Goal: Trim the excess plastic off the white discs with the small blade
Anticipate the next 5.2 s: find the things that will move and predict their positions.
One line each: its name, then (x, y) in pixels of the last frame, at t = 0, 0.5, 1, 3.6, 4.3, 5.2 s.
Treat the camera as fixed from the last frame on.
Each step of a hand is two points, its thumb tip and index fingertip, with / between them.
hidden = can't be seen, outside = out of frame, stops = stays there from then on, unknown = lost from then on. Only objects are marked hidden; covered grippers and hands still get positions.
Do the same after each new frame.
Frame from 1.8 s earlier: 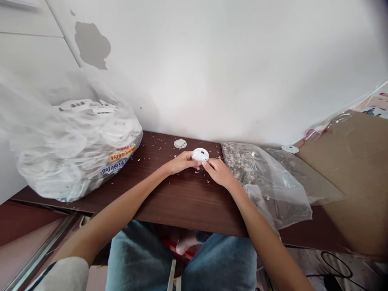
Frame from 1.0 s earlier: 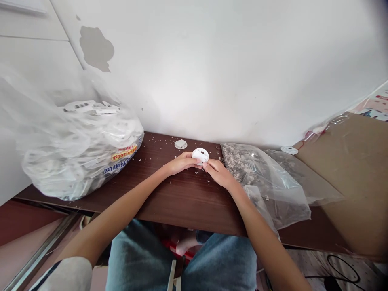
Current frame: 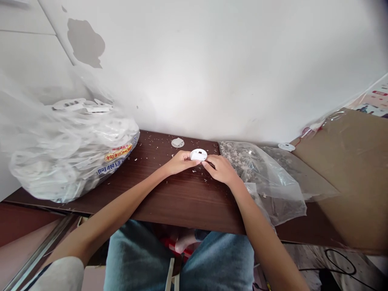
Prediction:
white plastic disc: (178, 142) (178, 142) (178, 142) (182, 142) (186, 139) (198, 155)
small purple-handled blade: (209, 163) (209, 162) (207, 162) hidden (220, 150) (218, 154)
left hand: (201, 163)/(201, 162) (202, 162)/(202, 160) (203, 164)/(200, 154) (186, 147)/(179, 135) (182, 135)/(184, 134) (195, 149)/(199, 151)

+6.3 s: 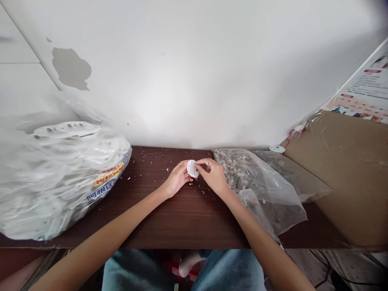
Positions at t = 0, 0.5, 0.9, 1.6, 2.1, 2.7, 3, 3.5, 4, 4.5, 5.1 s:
small purple-handled blade: (209, 168) (213, 166) (212, 166) (210, 175) (209, 175) (205, 179) (205, 179) (204, 180) (214, 169) (206, 169) (199, 171)
left hand: (190, 163)/(193, 164) (190, 163)/(193, 164) (189, 164)/(194, 164) (190, 164)/(195, 165) (191, 164)/(195, 169) (195, 169)/(194, 169) (194, 168)/(194, 167) (194, 168)/(193, 167) (182, 155)/(195, 165) (191, 165)/(190, 165) (190, 166)/(188, 161)
right hand: (198, 166)/(196, 165) (198, 165)/(198, 165) (196, 166)/(198, 163) (197, 167)/(197, 165) (197, 169)/(198, 167) (194, 170)/(197, 169) (194, 170)/(197, 169) (193, 171)/(196, 168) (198, 165)/(200, 165) (195, 170)/(197, 168) (195, 168)/(194, 177)

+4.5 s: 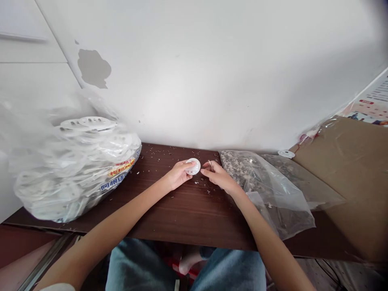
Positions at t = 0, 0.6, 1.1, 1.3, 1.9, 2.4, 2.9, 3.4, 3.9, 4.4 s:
white plastic disc: (193, 167) (192, 166) (193, 168) (193, 169) (194, 169) (194, 169) (194, 168) (194, 167) (184, 159) (186, 157)
small purple-handled blade: (212, 168) (205, 170) (205, 171) (205, 172) (205, 173) (206, 174) (206, 173) (206, 172) (229, 158) (198, 171)
left hand: (198, 163)/(197, 163) (197, 164)/(195, 160) (199, 167)/(197, 162) (198, 168)/(197, 162) (198, 169)/(198, 163) (198, 170)/(198, 165) (199, 171)/(198, 166) (199, 170)/(197, 163) (189, 157)/(183, 153) (193, 160)/(187, 153)
right hand: (201, 169)/(203, 167) (202, 167)/(200, 175) (199, 170)/(206, 179) (199, 170)/(206, 179) (198, 172)/(201, 181) (199, 173)/(201, 182) (200, 172)/(203, 180) (200, 171)/(204, 179) (220, 154)/(217, 158) (197, 172)/(195, 168)

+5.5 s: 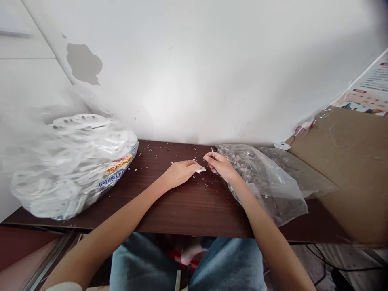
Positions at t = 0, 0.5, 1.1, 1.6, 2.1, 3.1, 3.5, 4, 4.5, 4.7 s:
small purple-handled blade: (213, 156) (207, 162) (208, 165) (206, 166) (205, 169) (204, 166) (204, 165) (205, 167) stops
left hand: (195, 173)/(199, 171) (195, 174)/(197, 176) (196, 176)/(198, 177) (200, 186)/(195, 173) (200, 185)/(194, 172) (200, 184)/(195, 170) (199, 183)/(195, 169) (200, 182)/(197, 165) (195, 172)/(198, 168) (195, 171)/(198, 169)
right hand: (204, 158)/(206, 160) (200, 164)/(201, 168) (201, 166)/(202, 169) (199, 168)/(199, 170) (199, 170)/(199, 172) (198, 166)/(200, 169) (197, 166)/(199, 168) stops

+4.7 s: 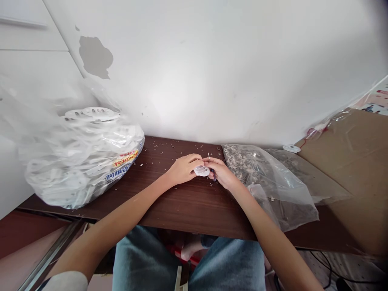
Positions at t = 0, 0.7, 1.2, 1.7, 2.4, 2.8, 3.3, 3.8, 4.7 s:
white plastic disc: (202, 170) (201, 171) (201, 170) (202, 170) (194, 152) (196, 155) (197, 155) (199, 163) (197, 164)
small purple-handled blade: (212, 168) (211, 168) (211, 168) (211, 168) (209, 161) (210, 163) (211, 160) (211, 170) (206, 162)
left hand: (200, 169)/(203, 167) (200, 169)/(203, 169) (199, 170)/(204, 167) (197, 172)/(203, 166) (199, 157)/(193, 152) (200, 159)/(195, 156) (201, 162)/(195, 156) (201, 171)/(200, 159) (203, 174)/(203, 156)
right hand: (203, 164)/(202, 164) (204, 165)/(201, 165) (203, 165)/(200, 166) (204, 166)/(200, 167) (206, 159)/(209, 168) (205, 162)/(211, 170) (207, 159)/(211, 167) (203, 160)/(203, 163) (203, 165)/(205, 164)

